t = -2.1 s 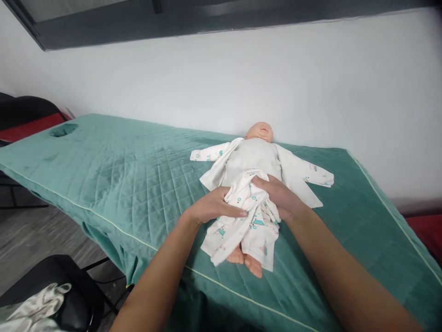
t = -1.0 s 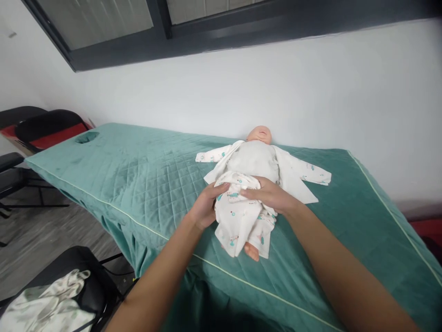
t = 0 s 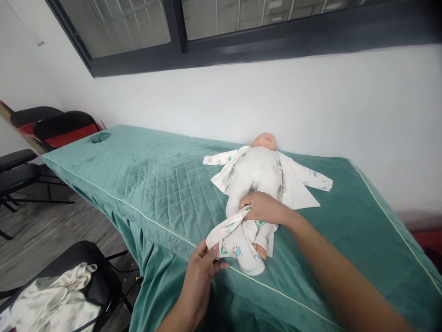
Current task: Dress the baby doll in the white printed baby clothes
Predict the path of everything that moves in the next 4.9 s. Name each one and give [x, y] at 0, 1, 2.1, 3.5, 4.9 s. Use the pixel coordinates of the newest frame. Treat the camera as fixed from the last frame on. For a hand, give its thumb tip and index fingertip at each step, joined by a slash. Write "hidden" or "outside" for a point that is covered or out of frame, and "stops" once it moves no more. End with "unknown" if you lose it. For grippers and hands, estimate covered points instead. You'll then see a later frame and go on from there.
white printed baby pants: [243, 238] [242, 229] [247, 211] [249, 203] [251, 209]
baby doll: [257, 178] [256, 175] [256, 168] stops
left hand: [222, 244]/[222, 237] [220, 210]/[224, 208] [227, 186]/[232, 182] [240, 166]/[236, 171] [237, 178]/[237, 177]
right hand: [244, 216]/[244, 216] [245, 214]/[245, 213] [264, 185]/[264, 187] [276, 173]/[278, 175] [274, 187]/[274, 184]

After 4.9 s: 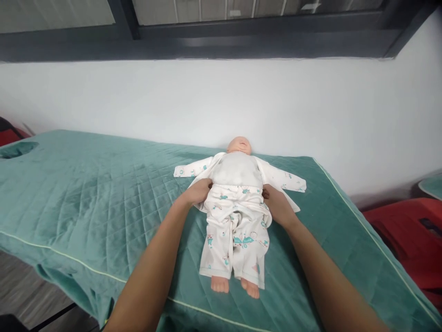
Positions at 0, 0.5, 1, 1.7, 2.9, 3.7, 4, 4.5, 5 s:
white printed baby pants: [236, 231] [236, 226] [237, 228] [235, 230] [238, 223] stops
left hand: [217, 194]/[216, 193] [227, 190]/[225, 194] [212, 185]/[214, 184] [229, 189]/[224, 189] [214, 174]/[214, 176] [220, 172]/[226, 169] [222, 169]/[225, 169] [220, 166]/[217, 170] [214, 187]/[218, 180]
right hand: [257, 199]/[256, 195] [251, 198]/[249, 186] [263, 187]/[265, 185] [249, 185]/[252, 187] [262, 190]/[260, 187] [254, 184]/[252, 175] [258, 183]/[259, 178] [259, 189]/[255, 187] [261, 191]/[255, 189]

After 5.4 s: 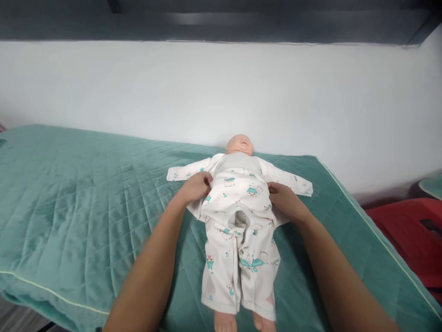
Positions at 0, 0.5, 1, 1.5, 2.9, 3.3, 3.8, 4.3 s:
white printed baby pants: [239, 234] [240, 233] [243, 232] [245, 234] [242, 238] [243, 226] [246, 221] [243, 213]
left hand: [210, 192]/[214, 187] [220, 193]/[223, 193] [223, 184]/[228, 182] [225, 181]/[229, 180] [232, 173]/[227, 176] [229, 160]/[227, 163] [225, 157]/[224, 158] [225, 157]/[227, 154]
right hand: [265, 198]/[257, 192] [258, 196]/[251, 188] [255, 193]/[251, 183] [257, 194]/[252, 183] [253, 176]/[258, 178] [250, 163]/[253, 167] [250, 159]/[255, 164] [249, 158]/[253, 160]

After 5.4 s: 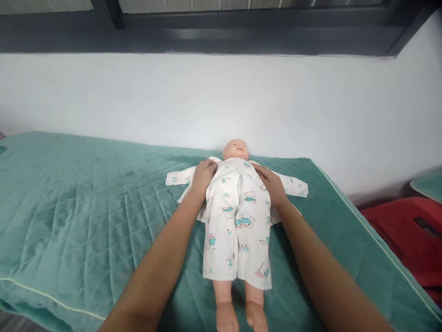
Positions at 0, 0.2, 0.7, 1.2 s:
left hand: [218, 173]/[221, 171] [213, 180]/[216, 178] [213, 187]/[219, 183] [216, 184]/[220, 179]
right hand: [256, 173]/[250, 167] [262, 179]/[256, 175] [256, 190]/[251, 187] [254, 191]/[250, 185]

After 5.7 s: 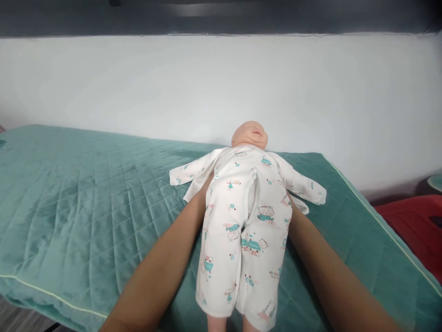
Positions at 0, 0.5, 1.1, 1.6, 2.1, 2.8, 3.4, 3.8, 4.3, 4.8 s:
white printed baby pants: hidden [247, 223] [246, 223] [252, 225] [257, 240] [252, 237] [261, 260] [263, 263] [250, 236] [248, 233]

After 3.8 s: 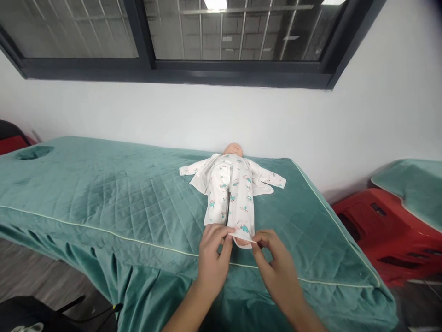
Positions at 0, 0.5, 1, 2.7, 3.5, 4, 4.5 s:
left hand: [230, 236]/[238, 234] [205, 226]/[209, 217] [204, 227]/[206, 229] [218, 196]/[223, 189] [219, 195]/[222, 194] [211, 198]/[216, 197] [195, 183]/[191, 182]
right hand: [254, 245]/[251, 245] [230, 240]/[219, 223] [226, 224]/[221, 225] [244, 194]/[238, 192] [251, 202]/[247, 207] [252, 202]/[247, 208] [270, 191]/[274, 191]

